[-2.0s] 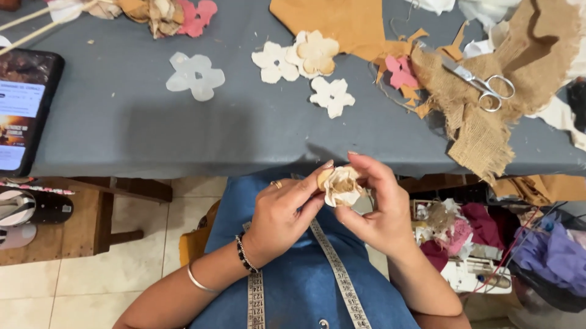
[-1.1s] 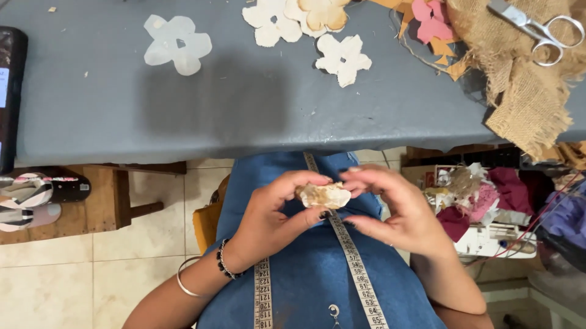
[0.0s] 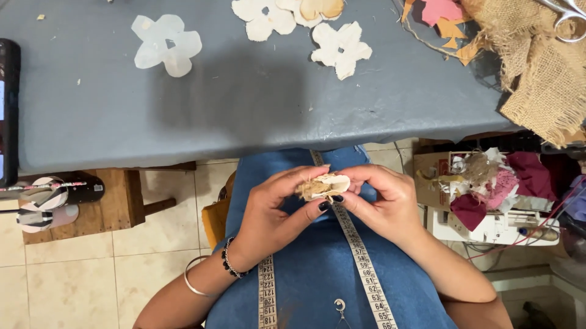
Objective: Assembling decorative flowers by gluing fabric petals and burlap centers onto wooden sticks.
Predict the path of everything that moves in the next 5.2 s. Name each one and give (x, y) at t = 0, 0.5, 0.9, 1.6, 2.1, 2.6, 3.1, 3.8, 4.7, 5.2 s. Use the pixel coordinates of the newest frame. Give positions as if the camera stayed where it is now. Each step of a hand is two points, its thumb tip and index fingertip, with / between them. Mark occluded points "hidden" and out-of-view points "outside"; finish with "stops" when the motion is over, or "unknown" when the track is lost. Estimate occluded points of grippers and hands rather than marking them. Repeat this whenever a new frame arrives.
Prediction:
cream fabric and burlap flower on a wooden stick: (324, 186) (323, 188) (323, 202) (331, 184) (323, 184) (336, 180) (332, 194) (337, 185) (265, 211) (285, 183)
left hand: (328, 202)/(324, 166) (328, 197)/(327, 173) (324, 202)/(327, 189) (316, 202)/(324, 185) (308, 203)/(315, 183) (311, 200)/(320, 183) (318, 206)/(324, 189) (313, 210)/(320, 187) (262, 218)/(284, 185) (240, 232)/(246, 193)
right hand: (335, 193)/(340, 175) (338, 188)/(335, 179) (340, 196)/(337, 189) (340, 182)/(349, 167) (336, 182)/(340, 163) (344, 173)/(346, 162) (335, 185)/(331, 181) (346, 178)/(347, 168) unknown

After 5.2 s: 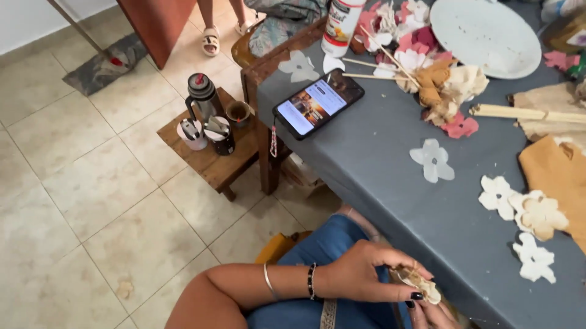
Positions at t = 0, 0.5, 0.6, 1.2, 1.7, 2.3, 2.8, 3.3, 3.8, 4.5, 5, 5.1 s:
cream fabric and burlap flower on a wooden stick: (418, 284) (441, 300) (442, 303) (432, 304) (438, 302) (438, 289) (420, 317) (421, 323) outside outside (412, 304) (415, 302)
left hand: (411, 288)/(428, 270) (438, 317)/(453, 283) (441, 324)/(457, 283) (432, 322)/(452, 287) outside/(460, 275) (432, 300)/(439, 280) (432, 319)/(440, 297) (425, 309)/(424, 308) (431, 314)/(426, 315) (425, 316)/(422, 318) (405, 310)/(401, 300) (409, 312)/(404, 300)
right hand: (414, 298)/(411, 286) (431, 305)/(415, 299) (430, 307)/(421, 298) (423, 308)/(416, 316) (422, 314)/(421, 301) (421, 295)/(423, 301) (420, 301)/(422, 300) outside outside outside outside/(449, 325) (440, 324)/(445, 322)

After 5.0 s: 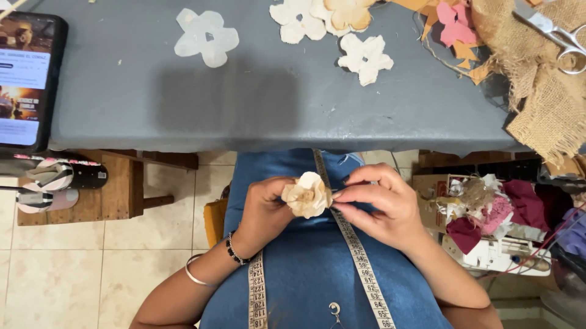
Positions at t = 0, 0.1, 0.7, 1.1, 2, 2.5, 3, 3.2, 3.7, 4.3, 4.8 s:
cream fabric and burlap flower on a wooden stick: (308, 196) (308, 193) (303, 170) (321, 154) (530, 145) outside outside outside outside outside outside
left hand: (313, 201)/(305, 196) (315, 200)/(306, 193) (324, 191)/(319, 178) (338, 176)/(337, 166) (526, 171)/(541, 166) outside outside outside outside outside outside
right hand: (336, 200)/(336, 194) (331, 198)/(332, 194) (350, 180)/(347, 175) (342, 174)/(347, 162) outside outside outside outside outside outside outside

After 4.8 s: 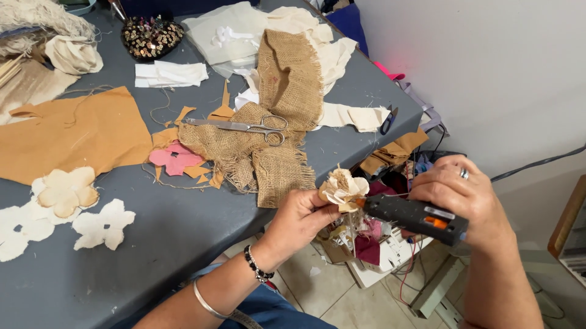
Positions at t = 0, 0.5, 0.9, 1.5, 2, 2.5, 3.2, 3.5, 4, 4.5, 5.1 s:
cream fabric and burlap flower on a wooden stick: (343, 190) (342, 190) (318, 193) (269, 208) (248, 224) (252, 228) (245, 233) (222, 282) outside outside outside
black hot glue gun: (415, 217) (407, 219) (372, 102) (339, 109) (339, 109) (339, 109) (339, 109) (339, 109) hidden hidden hidden
left hand: (344, 211)/(353, 201) (341, 210)/(348, 202) (327, 215)/(333, 207) (280, 228)/(289, 217) (262, 242)/(262, 237) (260, 249)/(256, 249) (247, 257)/(246, 255) (223, 296)/(197, 317) outside outside outside
right hand: (400, 228)/(414, 196) (400, 220)/(409, 196) (377, 119)/(379, 100) (287, 237)/(289, 214) (268, 239)/(266, 241) (270, 233)/(277, 234) (320, 267)/(306, 260) (271, 289)/(271, 286) outside outside outside

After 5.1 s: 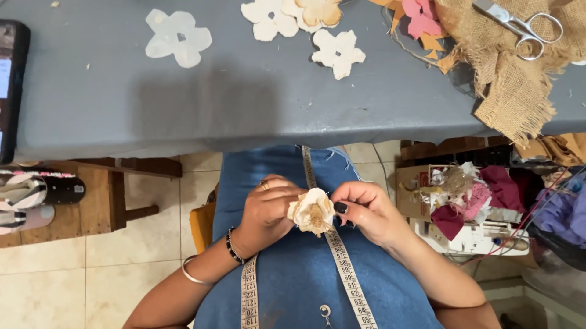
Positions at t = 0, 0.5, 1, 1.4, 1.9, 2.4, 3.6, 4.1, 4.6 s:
cream fabric and burlap flower on a wooden stick: (312, 211) (304, 171) (293, 166) (291, 164) (294, 169) (292, 167) (282, 140) (354, 186) (262, 161)
left hand: (309, 204)/(306, 206) (305, 180)/(300, 186) (303, 178)/(301, 178) (301, 176)/(296, 178) (299, 174)/(293, 180) (297, 174)/(291, 183) (278, 161)/(278, 149) (362, 200)/(355, 187) (271, 153)/(270, 159)
right hand: (334, 206)/(330, 211) (365, 187)/(353, 200) (357, 196)/(344, 198) (337, 194)/(329, 200) (342, 194)/(337, 205) (340, 193)/(334, 195) unknown

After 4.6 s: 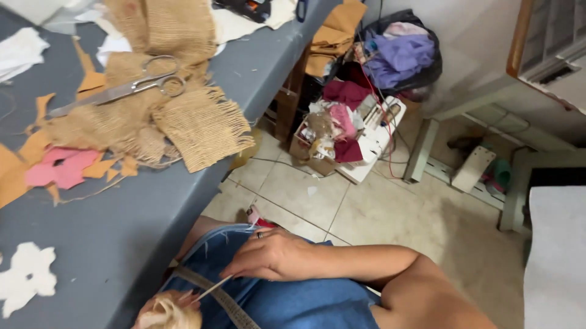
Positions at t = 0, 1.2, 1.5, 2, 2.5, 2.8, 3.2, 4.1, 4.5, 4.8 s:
cream fabric and burlap flower on a wooden stick: (170, 312) outside outside outside (126, 209) (171, 125) (170, 145) (123, 178) (115, 180) (113, 190)
left hand: (169, 297)/(176, 299) (118, 315)/(105, 318) outside outside outside outside outside outside outside outside
right hand: (238, 275)/(222, 273) (365, 55)/(374, 9) (331, 121)/(325, 123) outside (148, 293)/(137, 289) (185, 221)/(176, 208) (182, 222)/(172, 214) (147, 259)/(141, 250) (150, 267)/(141, 259) (146, 272)/(140, 263)

